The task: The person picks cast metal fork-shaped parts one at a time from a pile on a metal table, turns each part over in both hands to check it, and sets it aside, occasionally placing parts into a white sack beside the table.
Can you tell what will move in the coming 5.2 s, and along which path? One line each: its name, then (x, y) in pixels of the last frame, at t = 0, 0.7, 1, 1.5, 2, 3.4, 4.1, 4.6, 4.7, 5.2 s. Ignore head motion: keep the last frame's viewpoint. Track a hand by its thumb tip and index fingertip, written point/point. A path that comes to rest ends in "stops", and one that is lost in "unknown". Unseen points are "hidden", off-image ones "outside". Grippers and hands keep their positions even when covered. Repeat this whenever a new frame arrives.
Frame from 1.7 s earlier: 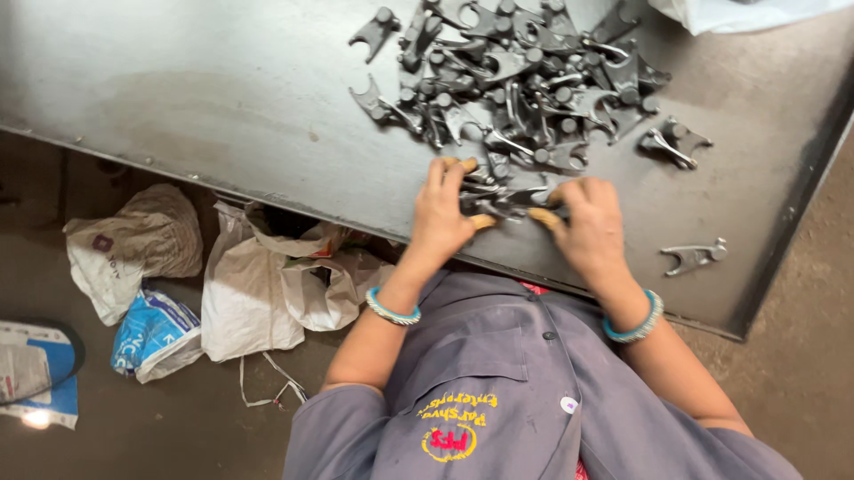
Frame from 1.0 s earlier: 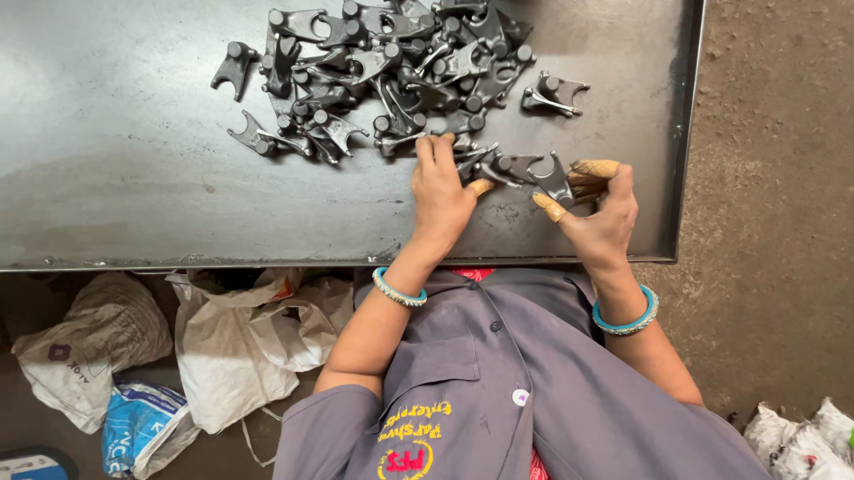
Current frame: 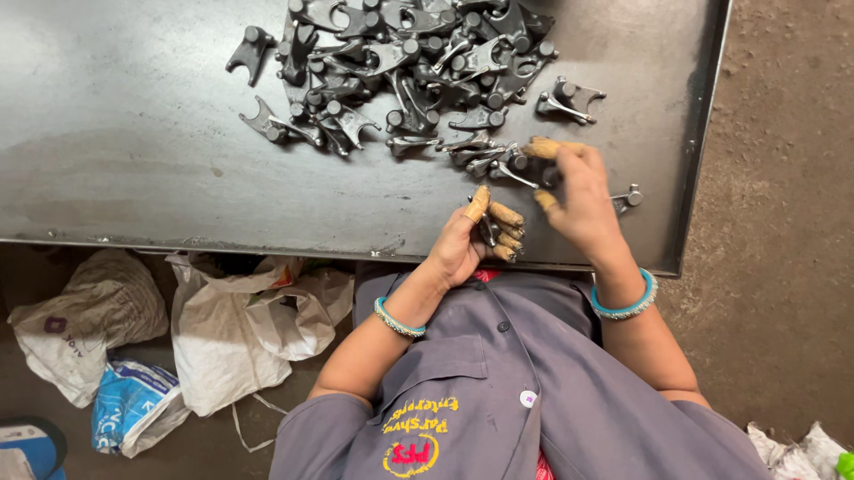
cast metal fork part: (486, 224) (481, 238) (481, 234) (468, 240) (463, 241) (459, 228) stops
cast metal fork part: (536, 164) (569, 190) (541, 205) (501, 218) (478, 223) (481, 217) stops
cast metal fork part: (512, 175) (512, 175) (512, 175) (512, 175) (543, 191) (467, 191) (469, 195) stops
cast metal fork part: (563, 108) (563, 108) (563, 108) (563, 108) (563, 108) (542, 115) (551, 190) (550, 194) (541, 207) (488, 244)
cast metal fork part: (578, 95) (578, 95) (578, 95) (578, 95) (578, 95) (578, 95) (578, 95) (578, 95) (578, 95) (559, 145)
left hand: (478, 191)/(512, 218) (471, 203)/(514, 226) (464, 201)/(512, 209) (451, 208)/(491, 209) (435, 223)/(484, 207) (436, 202)/(484, 176) (437, 204)/(480, 182) (438, 210)/(476, 182) (439, 208)/(477, 180) (441, 202)/(489, 184)
right hand: (538, 194)/(550, 169) (559, 203)/(583, 177) (558, 204)/(557, 172) (521, 188)/(528, 171) (566, 184)/(577, 162) (535, 133)/(535, 107) (534, 212)/(552, 179) (555, 202)/(570, 180) (548, 208)/(557, 190) (534, 170)/(567, 149)

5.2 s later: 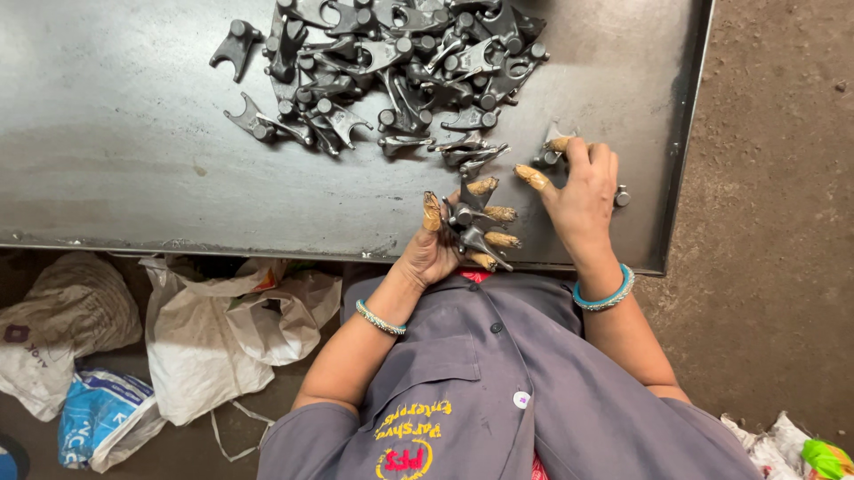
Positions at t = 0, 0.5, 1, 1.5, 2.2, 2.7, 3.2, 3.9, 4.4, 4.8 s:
cast metal fork part: (551, 147) (537, 178) (561, 185) (576, 196) (456, 220) (248, 220) hidden hidden hidden hidden
cast metal fork part: hidden hidden hidden hidden hidden hidden (466, 147) (504, 175) (524, 192) (537, 184)
left hand: (435, 203)/(482, 185) (438, 207)/(477, 189) (441, 192)/(481, 173) outside (437, 216)/(437, 215) (245, 204)/(239, 211) outside (336, 177)/(286, 102) (435, 184)/(375, 138) (464, 169)/(400, 126)
right hand: (526, 172)/(560, 151) (534, 189)/(557, 177) (582, 179)/(569, 178) (597, 193)/(589, 192) (475, 206)/(476, 193) (465, 182)/(479, 157) (470, 173)/(483, 145) (502, 200)/(522, 186) (546, 204)/(546, 178) (575, 184)/(547, 174)

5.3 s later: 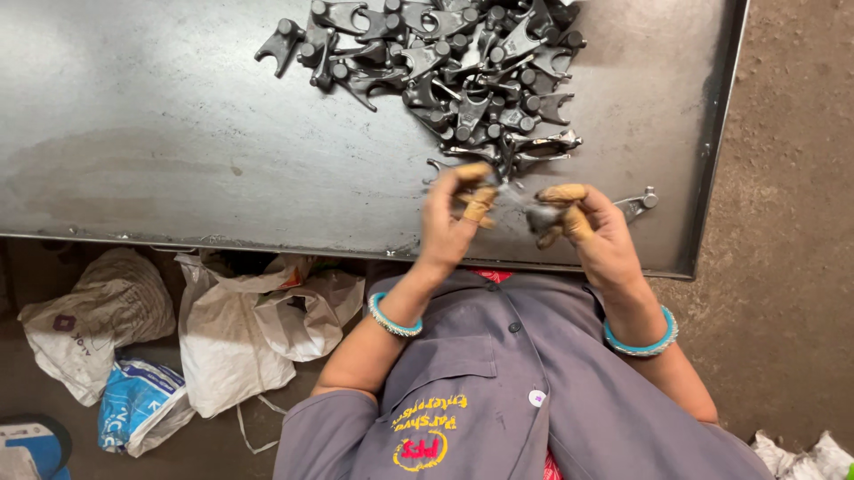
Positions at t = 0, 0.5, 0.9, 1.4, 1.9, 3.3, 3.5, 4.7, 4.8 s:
cast metal fork part: (543, 216) (473, 226) (468, 231) (496, 231) (491, 237) (279, 244) (383, 221) (473, 237) (461, 220)
cast metal fork part: hidden (540, 177) (537, 183) (562, 193) (541, 214) hidden hidden hidden hidden
cast metal fork part: (506, 159) (506, 159) (506, 159) (506, 159) (506, 159) (530, 170) (536, 176) (477, 208) (466, 204)
left hand: (484, 191)/(481, 169) (460, 189)/(476, 188) (482, 200)/(490, 194) (523, 214)/(526, 216) (516, 220)/(516, 228) (267, 209)/(279, 207) (389, 188)/(400, 186) (495, 204)/(504, 201) (486, 211)/(487, 198)
right hand: (565, 204)/(552, 191) (554, 198)/(559, 176) (540, 192)/(546, 164) (591, 196)/(588, 166) (554, 205)/(549, 179) (533, 198)/(558, 164) (541, 203)/(561, 171) (557, 167)/(570, 137) (558, 160)/(570, 122)

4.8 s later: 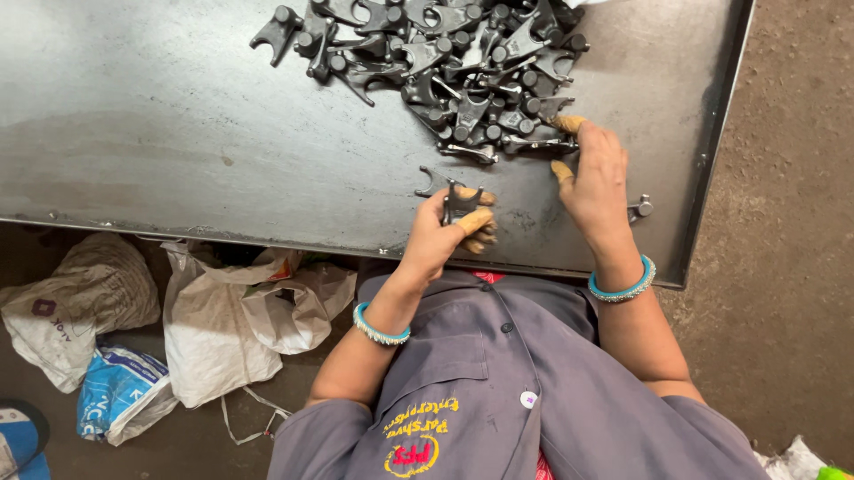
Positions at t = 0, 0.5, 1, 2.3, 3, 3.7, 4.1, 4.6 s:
cast metal fork part: (456, 220) (429, 206) (503, 210) (481, 244) stops
cast metal fork part: (462, 204) (434, 196) (512, 199) (488, 238) (487, 236) (482, 241) stops
cast metal fork part: (436, 183) (451, 186) (535, 180) (529, 175) (558, 184) (497, 222) stops
cast metal fork part: (547, 143) (552, 181) (575, 192) (494, 236) (495, 233) (487, 237) stops
cast metal fork part: hidden (526, 144) (526, 144) (526, 144) (526, 144) (529, 168) (533, 195) (563, 194)
left hand: (481, 212)/(483, 199) (450, 204)/(440, 184) (528, 214)/(531, 187) (487, 208)/(514, 217) (487, 208)/(521, 216) (480, 207)/(516, 211) stops
right hand: (555, 164)/(568, 128) (568, 202)/(589, 171) (614, 185)/(584, 181) (536, 197)/(561, 165) (582, 187)/(562, 178) (543, 183)/(548, 173) (534, 207)/(536, 178) (586, 199)/(588, 166)

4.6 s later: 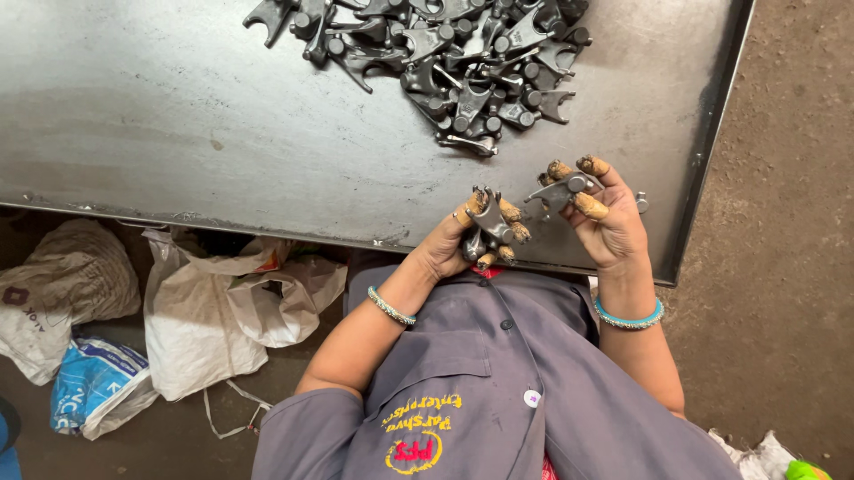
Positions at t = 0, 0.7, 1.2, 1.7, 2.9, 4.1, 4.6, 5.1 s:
cast metal fork part: (472, 244) (484, 217) hidden hidden hidden hidden hidden hidden
cast metal fork part: (478, 240) (490, 212) hidden hidden hidden hidden hidden hidden
cast metal fork part: (491, 217) (501, 182) hidden hidden hidden hidden hidden hidden
cast metal fork part: (483, 236) (496, 208) hidden hidden hidden hidden hidden hidden
cast metal fork part: (560, 191) (572, 209) (577, 215) (511, 210) (151, 253) hidden hidden hidden
cast metal fork part: (467, 144) (467, 144) (467, 144) (467, 144) (478, 176) (497, 177) (519, 186) (554, 191)
cast metal fork part: hidden hidden hidden hidden hidden hidden (398, 145) (488, 181)
left hand: (478, 197)/(508, 209) (479, 159)/(526, 170) unknown
right hand: (584, 197)/(587, 163) (588, 193)/(588, 183) (593, 202)/(596, 191) (511, 209)/(518, 184) (488, 189)/(500, 176) (500, 197)/(513, 178) (514, 203)/(543, 177) (591, 187)/(567, 191)

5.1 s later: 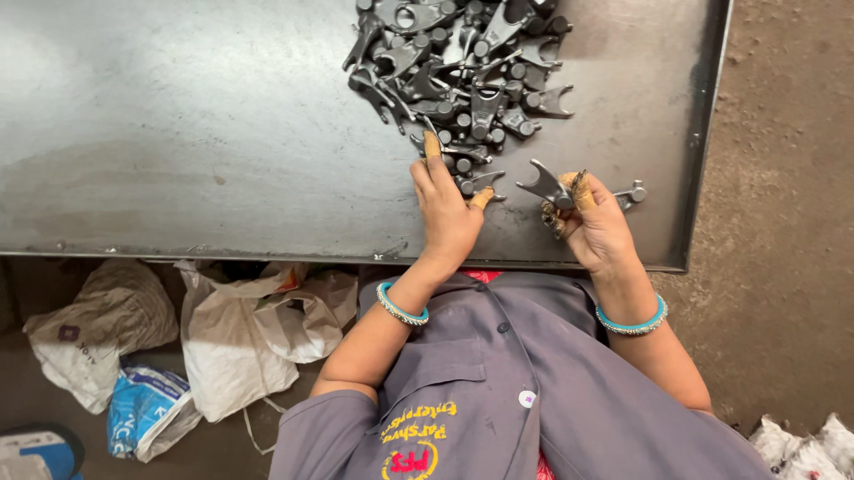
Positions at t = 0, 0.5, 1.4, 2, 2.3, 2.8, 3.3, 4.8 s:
cast metal fork part: (547, 187) (551, 193) (502, 215) (234, 304) (253, 346) (310, 258) (336, 254) (435, 220)
cast metal fork part: (479, 184) (500, 183) (500, 183) (506, 187) (515, 181) (472, 209) (439, 183) (439, 183)
left hand: (489, 192)/(429, 140) (501, 208)/(475, 164) (476, 218)/(474, 210) (229, 308)/(221, 312) (239, 347)/(230, 351) (327, 248)/(297, 237) (344, 264)/(331, 245) (405, 239)/(392, 213)
right hand: (584, 179)/(561, 185) (596, 183)/(573, 191) (526, 208)/(524, 209) (508, 202)/(509, 185) (516, 197)/(518, 180) (465, 223)/(477, 196) (442, 204)/(452, 164) (441, 237)/(460, 194)

